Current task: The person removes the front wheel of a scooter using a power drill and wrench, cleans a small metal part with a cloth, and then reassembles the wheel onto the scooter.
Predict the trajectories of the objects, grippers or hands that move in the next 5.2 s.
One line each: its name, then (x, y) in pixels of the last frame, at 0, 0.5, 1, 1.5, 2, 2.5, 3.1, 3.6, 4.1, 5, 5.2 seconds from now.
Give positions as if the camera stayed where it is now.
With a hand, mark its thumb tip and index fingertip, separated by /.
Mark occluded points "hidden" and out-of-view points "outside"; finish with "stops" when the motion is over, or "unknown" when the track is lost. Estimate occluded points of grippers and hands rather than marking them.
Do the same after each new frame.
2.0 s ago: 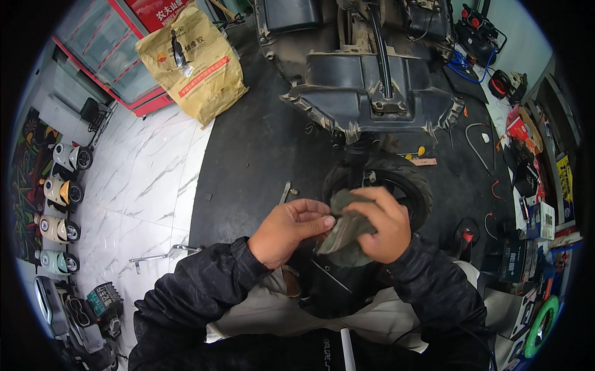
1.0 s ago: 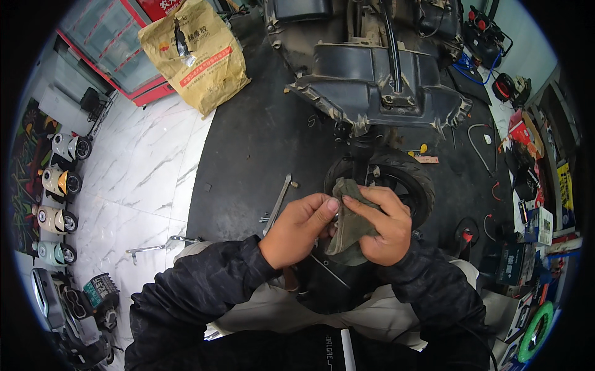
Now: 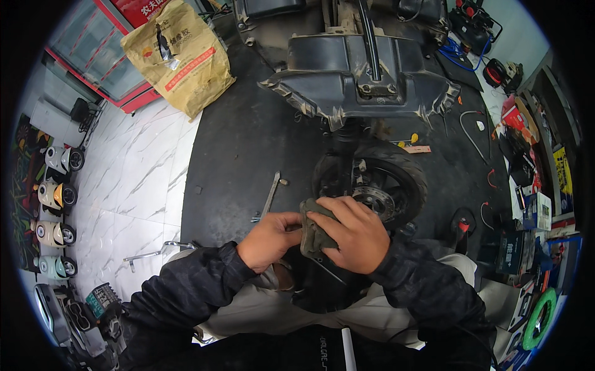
olive green cloth: (316, 232) (322, 228) (321, 220) (343, 194) (343, 206) (328, 219) (352, 247) (351, 239) (341, 240) (327, 248) (335, 248)
short metal spacer sleeve: hidden hidden hidden (299, 200) (308, 217) (307, 216) (208, 169) hidden hidden (254, 200) (254, 200)
longer metal spacer sleeve: (284, 182) (284, 182) (284, 182) (284, 182) (284, 182) (284, 182) (284, 182) (284, 182) (284, 182) (284, 192) (284, 194)
left hand: (311, 231)/(317, 226) (313, 228)/(318, 220) (308, 220)/(315, 208) (294, 197)/(309, 190) (300, 203)/(313, 205) (303, 205)/(308, 208) (216, 174)/(214, 167) (260, 206)/(257, 200) (284, 190)/(286, 182) (293, 195)/(291, 192) (285, 196)/(284, 193)
right hand: (331, 243)/(314, 214) (333, 235)/(328, 219) (332, 232)/(315, 207) (374, 199)/(364, 173) (352, 194)/(347, 174) (341, 224)/(324, 198) (367, 241)/(353, 221) (368, 244)/(358, 225) (358, 250)/(347, 230) (340, 256)/(331, 237) (350, 246)/(343, 223)

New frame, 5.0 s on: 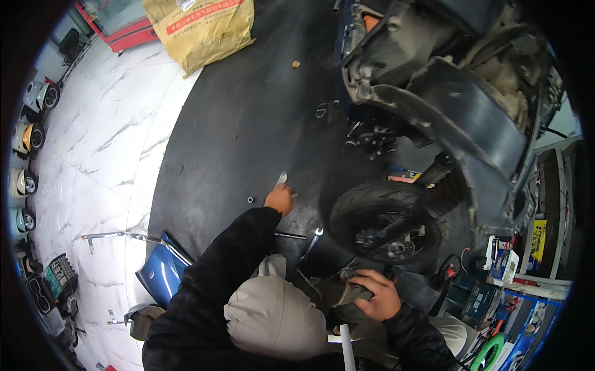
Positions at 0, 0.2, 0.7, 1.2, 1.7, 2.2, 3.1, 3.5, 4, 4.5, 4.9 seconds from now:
olive green cloth: (344, 290) (361, 300) (416, 296) (394, 307) (420, 309) (421, 299) (410, 293) (424, 318) (420, 320) (411, 336) (409, 337)
longer metal spacer sleeve: (288, 198) (287, 201) hidden hidden hidden hidden hidden hidden hidden (440, 312) (436, 307)
left hand: (292, 199)/(290, 194) (290, 205)/(287, 199) (390, 296)/(414, 282) (399, 289)/(402, 268) (425, 278)/(413, 255) (439, 289)/(431, 268) (433, 284)/(426, 270) (435, 312)/(432, 296) (435, 313)/(425, 302) (431, 330)/(432, 313) (426, 329)/(428, 311)
right hand: (356, 300)/(351, 280) (376, 299)/(375, 276) (442, 271)/(447, 240) (389, 309)/(410, 264) (451, 292)/(447, 283) (453, 275)/(443, 263) (444, 277)/(432, 261) (443, 306)/(440, 286) (430, 297)/(444, 274) (418, 311)/(441, 286) (424, 314)/(432, 296)

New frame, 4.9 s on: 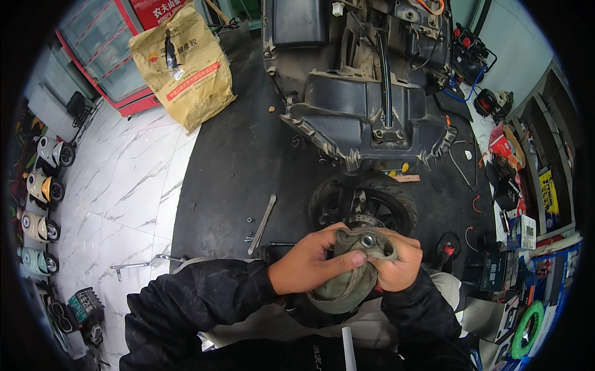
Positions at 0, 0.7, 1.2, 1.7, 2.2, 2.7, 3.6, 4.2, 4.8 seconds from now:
olive green cloth: (351, 274) (353, 268) (353, 280) (362, 272) (354, 283) (359, 277) (354, 273) (361, 272) (365, 281)
longer metal spacer sleeve: (368, 241) (356, 236) (359, 240) (362, 244) (365, 249) (370, 242) (357, 231) (351, 239) (360, 248)
left hand: (358, 258)/(366, 249) (350, 235)/(366, 241) (355, 244)/(367, 256) (357, 266)/(372, 233) (358, 269)/(372, 234) (359, 261)/(370, 229) (354, 248)/(359, 215) (348, 258)/(357, 226) (356, 270)/(366, 235)
right hand: (360, 251)/(362, 233) (365, 246)/(358, 225) (368, 241)/(351, 233) (374, 239)/(375, 221) (384, 234)/(373, 225) (382, 238)/(366, 223) (371, 224)/(362, 220) (359, 253)/(360, 242) (364, 258)/(372, 247)

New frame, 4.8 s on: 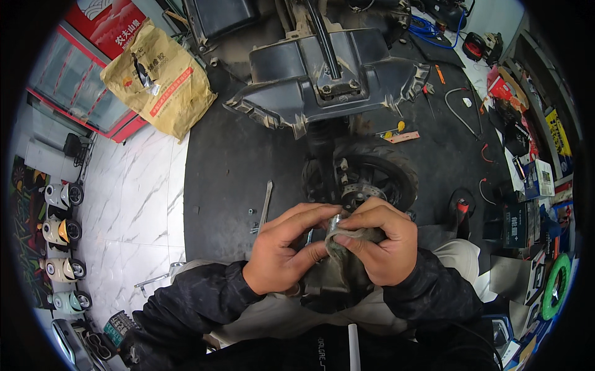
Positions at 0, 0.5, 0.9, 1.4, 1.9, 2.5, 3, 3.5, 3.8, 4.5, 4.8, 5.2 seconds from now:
olive green cloth: (344, 262) (362, 254) (344, 265) (345, 258) (341, 263) (347, 254) (339, 272) (345, 265) (339, 269) (340, 276) (339, 264) (340, 270)
longer metal spacer sleeve: (334, 224) (329, 223) (333, 225) hidden hidden hidden (332, 234) (330, 235) (329, 235) (332, 240) (335, 237) (338, 234)
left hand: (334, 250)/(337, 208) (326, 247)/(329, 203) (320, 240)/(336, 203) (326, 258)/(339, 223) (324, 259)/(342, 223) (328, 244)/(342, 207) (320, 251)/(335, 214) (321, 249)/(341, 216) (316, 248)/(333, 216) (323, 258)/(339, 222) (325, 257)/(346, 221) (328, 257)/(342, 224)
right hand: (340, 235)/(346, 221) (363, 217)/(367, 200) (338, 229)/(330, 201) (340, 234)/(335, 222) (338, 235)/(332, 222) (350, 212)/(340, 215) (331, 252)/(327, 218) (341, 231)/(336, 230) (328, 255)/(325, 223) (333, 258)/(324, 234) (340, 242)/(332, 232) (345, 238)/(330, 232)

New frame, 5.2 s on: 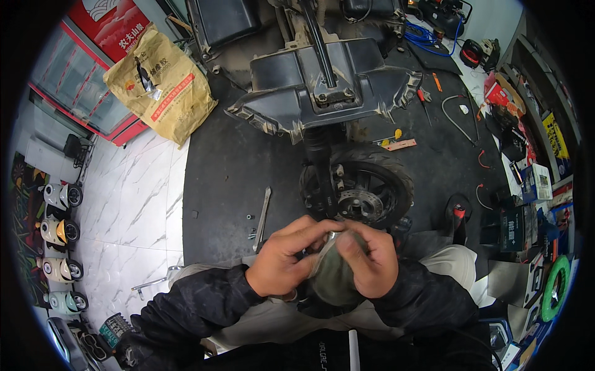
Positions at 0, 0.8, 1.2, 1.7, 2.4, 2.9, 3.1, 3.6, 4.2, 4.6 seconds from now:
olive green cloth: (335, 271) (338, 266) (334, 270) (343, 229) (342, 264) (340, 264) (332, 275) (348, 247) (344, 249) (321, 211)
longer metal spacer sleeve: (333, 237) (327, 246) (323, 234) (325, 255) (333, 264) (328, 257) (333, 251) (325, 233) (315, 228) (314, 222)
left hand: (324, 259)/(337, 226) (312, 259)/(335, 228) (320, 262)/(336, 220) (325, 262)/(343, 235) (332, 272)/(341, 259) (330, 267)/(335, 254) (333, 263)/(338, 247) (323, 250)/(330, 218) (315, 236)/(325, 219) (315, 230)/(322, 211)
right hand: (339, 239)/(325, 234) (322, 260)/(324, 238) (328, 253)/(324, 245) (328, 269)/(325, 245) (335, 229)/(326, 248) (328, 250)/(318, 247) (332, 241)/(324, 243) (362, 195)/(348, 204) (345, 221)/(340, 198) (333, 235)/(326, 210)

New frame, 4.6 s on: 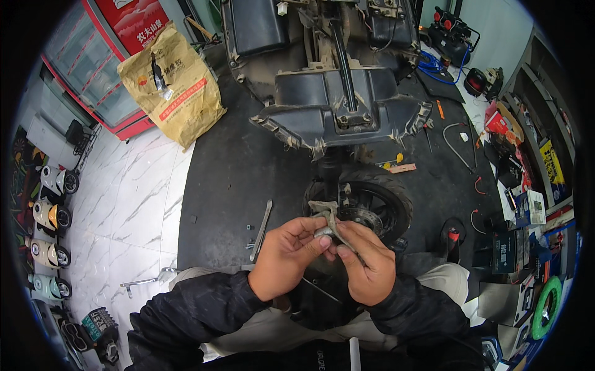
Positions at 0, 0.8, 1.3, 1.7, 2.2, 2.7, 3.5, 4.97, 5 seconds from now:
olive green cloth: (331, 224) (350, 230) (349, 214) (343, 230) (339, 243) (213, 168) (202, 186) stops
longer metal spacer sleeve: (324, 234) (333, 231) (330, 229) (322, 205) hidden hidden (251, 231) hidden hidden
left hand: (326, 241)/(332, 224) (321, 233)/(343, 222) (327, 235)/(342, 221) (307, 203)/(327, 201) (343, 263)/(334, 247) (137, 120)/(138, 118) (254, 234)/(249, 230) stops
right hand: (342, 247)/(338, 223) (376, 227)/(364, 203) (347, 246)/(340, 224) (362, 229)/(354, 212) (356, 228)/(345, 214) (343, 242)/(341, 230) (350, 264)/(352, 255) (343, 263)/(346, 253) (342, 263)/(345, 253)

